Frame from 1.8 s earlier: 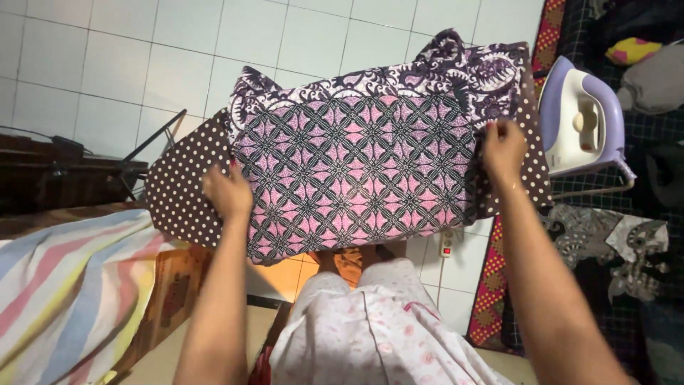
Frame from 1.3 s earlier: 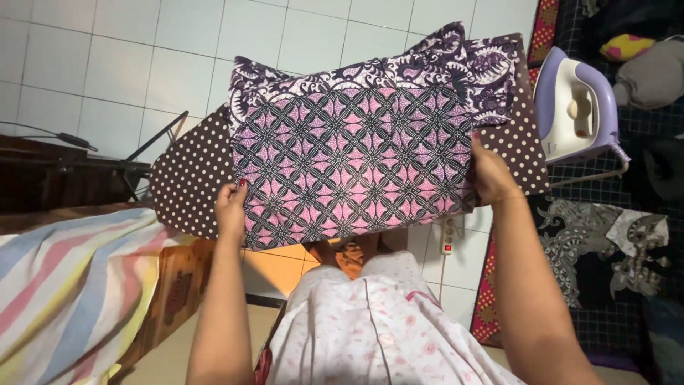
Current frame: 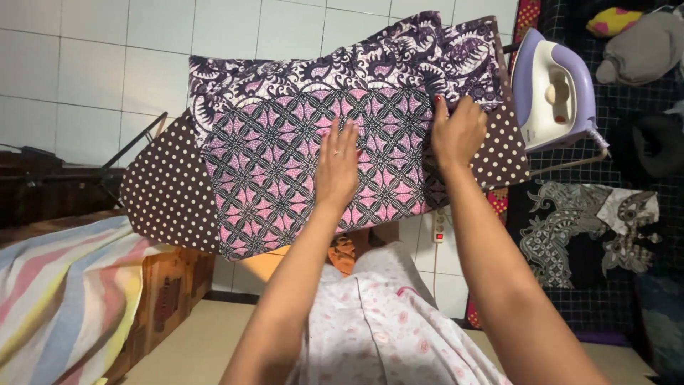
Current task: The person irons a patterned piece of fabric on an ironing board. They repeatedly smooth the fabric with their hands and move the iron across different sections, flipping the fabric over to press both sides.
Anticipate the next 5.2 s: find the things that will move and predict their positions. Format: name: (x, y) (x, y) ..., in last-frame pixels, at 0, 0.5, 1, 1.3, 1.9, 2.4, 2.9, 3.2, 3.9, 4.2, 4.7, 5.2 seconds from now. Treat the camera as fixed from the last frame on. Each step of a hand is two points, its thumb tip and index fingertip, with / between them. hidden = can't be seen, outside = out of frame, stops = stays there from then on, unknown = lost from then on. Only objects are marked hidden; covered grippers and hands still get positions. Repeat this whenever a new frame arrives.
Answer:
left hand: (354, 150)/(352, 124) (367, 152)/(358, 121) (371, 152)/(364, 120) (367, 151)/(366, 122) (369, 150)/(353, 117) (366, 147)/(353, 116) (364, 148)/(351, 118) (365, 148)/(352, 117) (367, 148)/(352, 117) (368, 148)/(352, 116) (380, 161)/(385, 132) (387, 170)/(384, 134)
right hand: (439, 101)/(456, 111) (471, 102)/(478, 131) (455, 102)/(473, 110) (470, 99)/(489, 100) (454, 134)/(459, 137) (444, 146)/(465, 147) (428, 137)/(441, 140) (438, 133)/(446, 135) (437, 129)/(444, 135) (446, 127)/(453, 136) (436, 124)/(448, 132) (434, 115)/(440, 121)

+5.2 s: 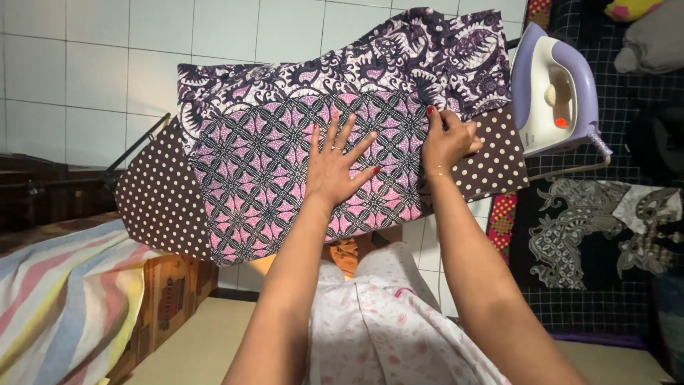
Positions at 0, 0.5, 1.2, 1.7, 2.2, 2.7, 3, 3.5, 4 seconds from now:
purple and white iron: (554, 92) (554, 92) (554, 92) (564, 75) (395, 124) (353, 132) (353, 123) (336, 91) (328, 122)
left hand: (378, 169)/(376, 132) (375, 134)/(356, 88) (394, 161)/(372, 120) (407, 163)/(380, 122) (332, 143)/(320, 116) (311, 145)/(299, 116) stops
right hand: (431, 112)/(437, 117) (438, 116)/(445, 122) (495, 99)/(525, 83) (581, 80)/(603, 77) (416, 114)/(441, 121) (372, 123)/(392, 136) (374, 120)/(395, 132) (361, 85)/(381, 95) (355, 115)/(376, 122)

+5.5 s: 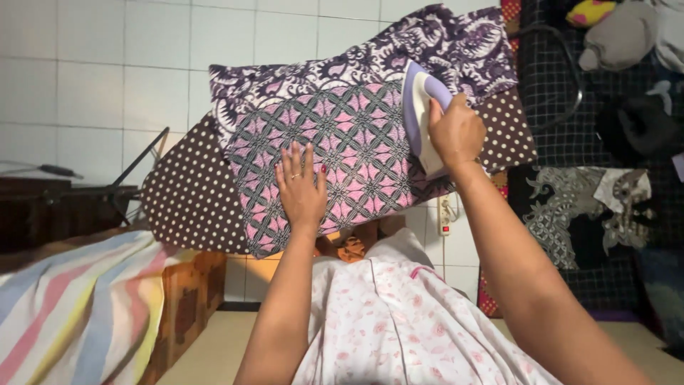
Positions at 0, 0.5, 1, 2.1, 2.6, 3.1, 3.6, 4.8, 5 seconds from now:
purple and pink patterned shirt: (353, 132) (353, 132) (353, 132) (346, 149) (347, 150) (348, 154) (365, 156) (357, 153) (358, 154)
purple and white iron: (430, 115) (376, 182) (331, 148) (526, 99) (544, 85) (554, 79) stops
left hand: (322, 171)/(307, 145) (269, 209)/(240, 195) (249, 214)/(243, 217) (247, 200)/(242, 206) (245, 205)/(240, 211) (236, 201)/(237, 198) (256, 242)/(251, 239) (360, 141)/(353, 116) (382, 145)/(372, 112)
right hand: (433, 102)/(455, 109) (379, 177)/(401, 181) (328, 139)/(349, 139) (536, 97)/(555, 93) (554, 74)/(580, 65) (458, 157)/(466, 160) (479, 188)/(501, 177) (446, 81)/(456, 77) (452, 79)/(461, 77)

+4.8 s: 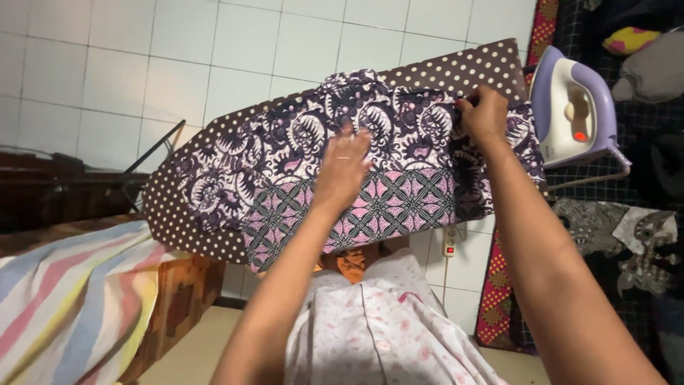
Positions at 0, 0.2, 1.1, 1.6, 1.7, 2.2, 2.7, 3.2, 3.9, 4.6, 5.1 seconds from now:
purple and white iron: (572, 111) (572, 111) (579, 111) (457, 181) (425, 188) (408, 176) (409, 155) (412, 167) (417, 205) (421, 195) (448, 137)
left hand: (361, 156)/(357, 130) (384, 162)/(377, 127) (399, 151)/(395, 114) (364, 117)/(383, 101) (359, 118)/(372, 102) (355, 165)/(334, 137) (353, 166)/(334, 137) (354, 165)/(335, 137) (354, 163)/(335, 135) (353, 157)/(333, 131) (365, 101)/(359, 78)
right hand: (458, 102)/(470, 99) (464, 100)/(474, 99) (587, 95)/(613, 103) (457, 170)/(483, 172) (422, 184)/(446, 188) (405, 170)/(430, 178) (407, 149)/(431, 155) (411, 157)/(435, 165) (419, 199)/(444, 205) (422, 191)/(446, 195) (458, 147)/(484, 132)

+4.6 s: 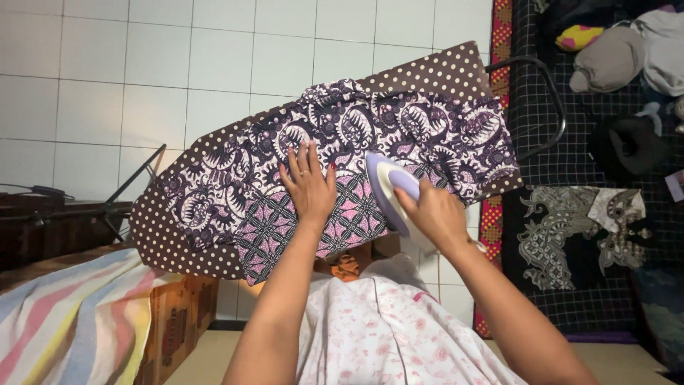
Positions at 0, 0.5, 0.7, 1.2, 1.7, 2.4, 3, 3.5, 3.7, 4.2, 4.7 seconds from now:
purple and white iron: (398, 196) (418, 142) (406, 63) (372, 50) (361, 52) (361, 47) (372, 50) (369, 32) (358, 43) (325, 57) (332, 49)
left hand: (331, 166)/(308, 143) (336, 112)/(328, 91) (339, 114)/(332, 91) (338, 111)/(331, 89) (340, 111)/(324, 94) (337, 110)/(311, 88) (336, 110)/(309, 91) (335, 110)/(309, 90) (336, 108)/(310, 95) (332, 106)/(314, 106) (328, 105)/(314, 108)
right hand: (398, 192)/(421, 194) (427, 147)/(449, 132) (403, 73)/(433, 50) (373, 67)/(393, 41) (356, 64)/(370, 38) (354, 57)/(374, 31) (356, 55)/(383, 34) (354, 37)/(383, 16) (356, 43)/(384, 22) (311, 60)/(338, 35) (318, 50)/(346, 25)

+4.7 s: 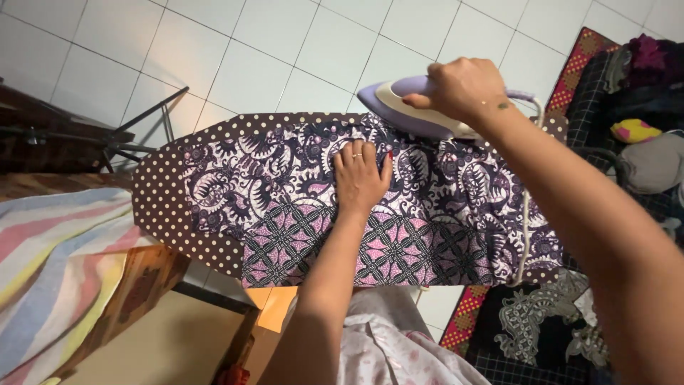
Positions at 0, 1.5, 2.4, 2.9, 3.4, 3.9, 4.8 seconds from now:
purple and white iron: (417, 107) (398, 237) (384, 173) (413, 182) (360, 173) (357, 190) (347, 182)
left hand: (387, 156)/(370, 153) (301, 176)/(288, 146) (297, 173)/(286, 144) (297, 174)/(286, 144) (278, 159)/(270, 141) (267, 145)/(265, 141) (280, 130)/(274, 131)
right hand: (403, 104)/(440, 88) (399, 237)/(428, 243) (384, 174)/(409, 160) (416, 183)/(446, 172) (355, 171)/(384, 163) (356, 181)/(385, 187) (347, 179)/(376, 172)

